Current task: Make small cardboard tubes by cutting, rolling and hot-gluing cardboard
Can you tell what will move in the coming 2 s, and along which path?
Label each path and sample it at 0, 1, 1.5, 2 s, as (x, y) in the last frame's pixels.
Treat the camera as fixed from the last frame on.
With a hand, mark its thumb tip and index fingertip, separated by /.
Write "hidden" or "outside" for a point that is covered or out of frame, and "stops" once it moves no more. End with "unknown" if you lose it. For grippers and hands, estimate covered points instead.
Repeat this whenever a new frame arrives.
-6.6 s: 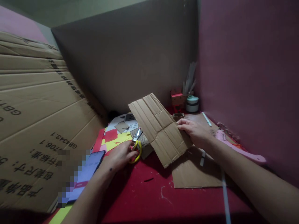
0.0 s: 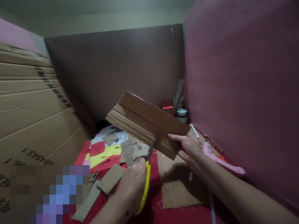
small brown corrugated cardboard piece: (172, 137) (168, 142) (165, 148) (168, 144)
larger brown corrugated cardboard piece: (135, 119) (133, 126) (127, 137) (132, 129)
left hand: (144, 169)/(147, 169) (142, 172)/(141, 173) (139, 182)/(141, 177) (145, 175)/(148, 178)
right hand: (168, 136)/(171, 130) (166, 137)/(167, 135) (161, 145)/(161, 139) (165, 140)/(165, 135)

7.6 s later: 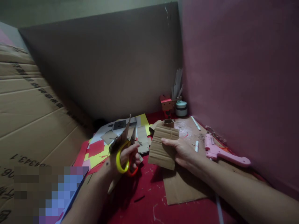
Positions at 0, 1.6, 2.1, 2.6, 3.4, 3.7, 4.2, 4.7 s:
scissors with yellow and red handles: (128, 152) (148, 158) (117, 151) (99, 132) (122, 141) (121, 139) (114, 145) (114, 145)
small brown corrugated cardboard piece: (164, 147) (171, 135) (170, 136) (172, 132) (188, 127) (166, 144) stops
larger brown corrugated cardboard piece: (121, 141) (122, 156) (128, 167) (118, 145) (116, 148) (112, 142) stops
left hand: (141, 142)/(141, 150) (146, 166)/(149, 160) (121, 153)/(116, 152) (109, 132)/(105, 130) (126, 141)/(121, 138) (125, 142)/(123, 137) (157, 153)/(163, 150) (156, 150)/(161, 149)
right hand: (162, 140)/(162, 135) (170, 129)/(170, 125) (169, 132)/(170, 126) (172, 129)/(173, 124) (186, 121)/(184, 121) (166, 136)/(163, 132) (164, 138)/(161, 131) (164, 138)/(162, 131)

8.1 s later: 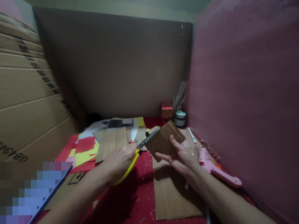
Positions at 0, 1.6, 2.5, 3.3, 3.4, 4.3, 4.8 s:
scissors with yellow and red handles: (137, 151) hidden (118, 141) (111, 146) stops
small brown corrugated cardboard piece: (164, 141) (165, 140) (161, 142) (157, 150) (156, 150) (160, 152) (154, 159)
right hand: (170, 136)/(170, 133) (173, 133)/(171, 132) (170, 136)/(165, 133) (162, 154)/(156, 141) (162, 158)/(154, 142) (161, 161)/(159, 138) (152, 177)/(159, 136)

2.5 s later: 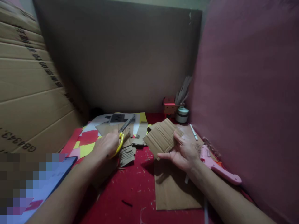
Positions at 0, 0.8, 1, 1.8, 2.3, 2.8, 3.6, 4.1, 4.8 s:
scissors with yellow and red handles: (121, 135) (113, 140) stops
small brown corrugated cardboard piece: (163, 138) (158, 145) (157, 146) (162, 147) (156, 154) (154, 160) (155, 157) (155, 152) (155, 156)
left hand: (123, 138)/(118, 139) (149, 142)/(153, 146) (149, 143)/(152, 151) (149, 144)/(146, 152) (148, 141)/(142, 155) (156, 152)/(151, 160) (153, 157)/(155, 164) (154, 174)/(150, 181) (154, 176)/(154, 187)
right hand: (172, 132)/(166, 129) (164, 150)/(158, 136) (163, 153)/(156, 138) (163, 156)/(160, 134) (153, 171)/(161, 132) (156, 168)/(155, 136) (158, 165)/(152, 139) (159, 173)/(152, 156) (162, 178)/(158, 164)

